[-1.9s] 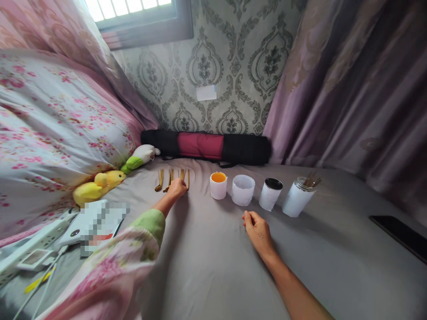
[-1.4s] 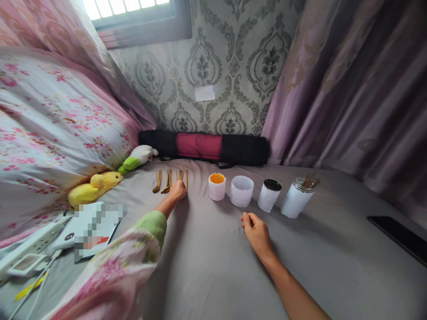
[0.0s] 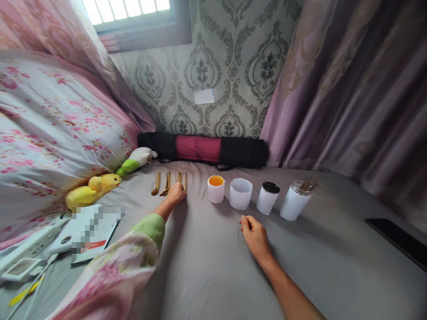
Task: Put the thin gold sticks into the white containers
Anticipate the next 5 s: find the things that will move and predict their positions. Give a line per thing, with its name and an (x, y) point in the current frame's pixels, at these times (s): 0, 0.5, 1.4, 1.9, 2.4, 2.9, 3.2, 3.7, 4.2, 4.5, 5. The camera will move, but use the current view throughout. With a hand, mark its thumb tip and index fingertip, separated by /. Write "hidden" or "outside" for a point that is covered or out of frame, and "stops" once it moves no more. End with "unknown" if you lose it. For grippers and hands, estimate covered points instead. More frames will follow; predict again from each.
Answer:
thin gold stick with bent tip: hidden hidden (186, 182) (190, 185) (194, 189) (196, 196) (195, 196) (198, 190) (209, 184) (218, 186) (231, 191)
left hand: (185, 192)/(185, 192) (185, 192)/(185, 192) (190, 186)/(189, 189) (194, 193)/(195, 191) (200, 199)/(201, 196) (205, 203)/(206, 202) (206, 206)/(208, 203) (208, 209)/(210, 204) (212, 214)/(217, 206) (214, 216)/(220, 208) (216, 220)/(223, 211)

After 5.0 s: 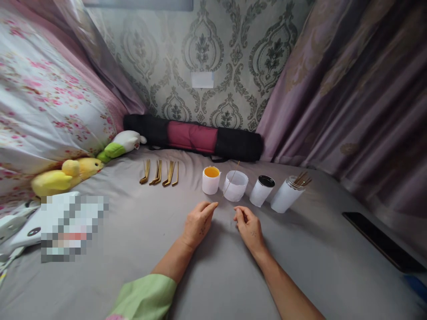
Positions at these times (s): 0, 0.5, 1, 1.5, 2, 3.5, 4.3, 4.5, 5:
thin gold stick with bent tip: (229, 183) (235, 198) (246, 202) (247, 206) (247, 207) (249, 207) (248, 208) (244, 211) (242, 212)
left hand: (212, 212)/(219, 203) (215, 214)/(224, 207) (218, 218)/(226, 211) (217, 218)/(225, 211) (218, 215)/(224, 210) (222, 210)/(227, 215) (227, 216)/(229, 219) stops
right hand: (239, 210)/(234, 209) (236, 212)/(233, 206) (235, 211)/(233, 205) (236, 211)/(232, 208) (236, 211)/(232, 208) (239, 210)/(235, 209) (239, 212)/(236, 210) (241, 212)/(237, 210) (249, 208)/(245, 208)

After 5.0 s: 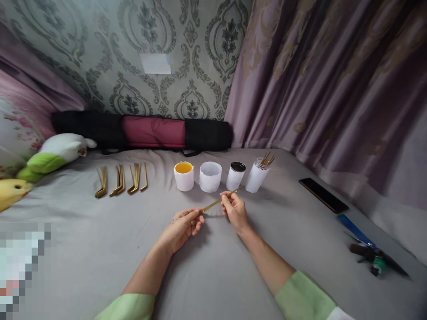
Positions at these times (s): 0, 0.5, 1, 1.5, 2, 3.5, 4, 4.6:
thin gold stick with bent tip: (219, 201) (218, 201) (218, 200) (218, 201) (217, 201) (237, 197) (261, 187) (281, 170)
right hand: (224, 196)/(222, 196) (234, 191)/(230, 191) (245, 188)/(237, 188) (243, 188)/(237, 189) (243, 189)/(238, 190) (269, 185)/(262, 186) (295, 175)/(287, 178) (322, 151)/(313, 156)

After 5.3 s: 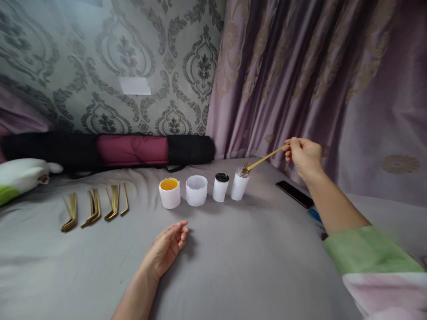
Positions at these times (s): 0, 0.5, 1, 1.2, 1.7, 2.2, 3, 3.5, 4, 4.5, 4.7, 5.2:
thin gold stick with bent tip: (264, 159) (259, 157) (254, 160) (252, 163) (248, 168) (247, 169) (247, 171) (246, 171) hidden hidden hidden hidden
right hand: (292, 136)/(285, 142) (280, 135)/(274, 139) (269, 140)/(264, 144) (263, 143)/(259, 148) (256, 151)/(252, 155) (254, 155)/(251, 159) (252, 161)/(249, 163) (252, 161)/(250, 162) (251, 165)/(249, 167) (251, 166)/(250, 166) stops

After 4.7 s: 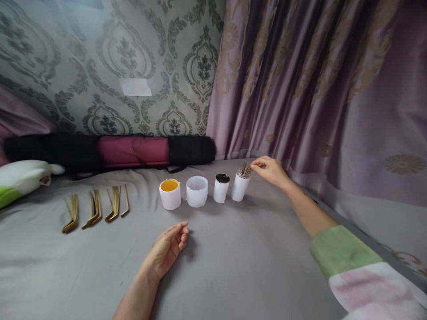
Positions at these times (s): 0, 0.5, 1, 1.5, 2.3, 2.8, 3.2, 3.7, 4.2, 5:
left hand: (184, 227)/(187, 223) (184, 227)/(187, 223) (183, 227)/(187, 224) (184, 227)/(186, 224) (180, 224)/(183, 223) (178, 224)/(182, 223) (178, 224)/(182, 223) (180, 226)/(183, 225) (180, 226)/(180, 225) (151, 212)/(148, 214)
right hand: (252, 166)/(251, 166) (253, 164)/(252, 165) (258, 159)/(255, 159) (263, 157)/(259, 157) (249, 177)/(245, 177) (224, 196)/(222, 198) (218, 204)/(216, 208) (218, 206)/(215, 210) stops

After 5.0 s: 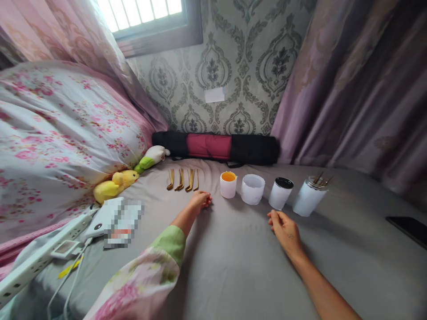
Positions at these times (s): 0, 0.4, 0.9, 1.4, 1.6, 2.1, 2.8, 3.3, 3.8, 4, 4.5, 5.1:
left hand: (212, 194)/(210, 195) (204, 192)/(204, 192) (197, 188)/(198, 188) (197, 187)/(198, 187) (196, 188)/(198, 188) (196, 188)/(197, 188) (196, 188)/(198, 188) (197, 187)/(198, 187) (198, 186)/(199, 186) (198, 184)/(200, 184) (203, 184)/(203, 184) (209, 191)/(209, 188)

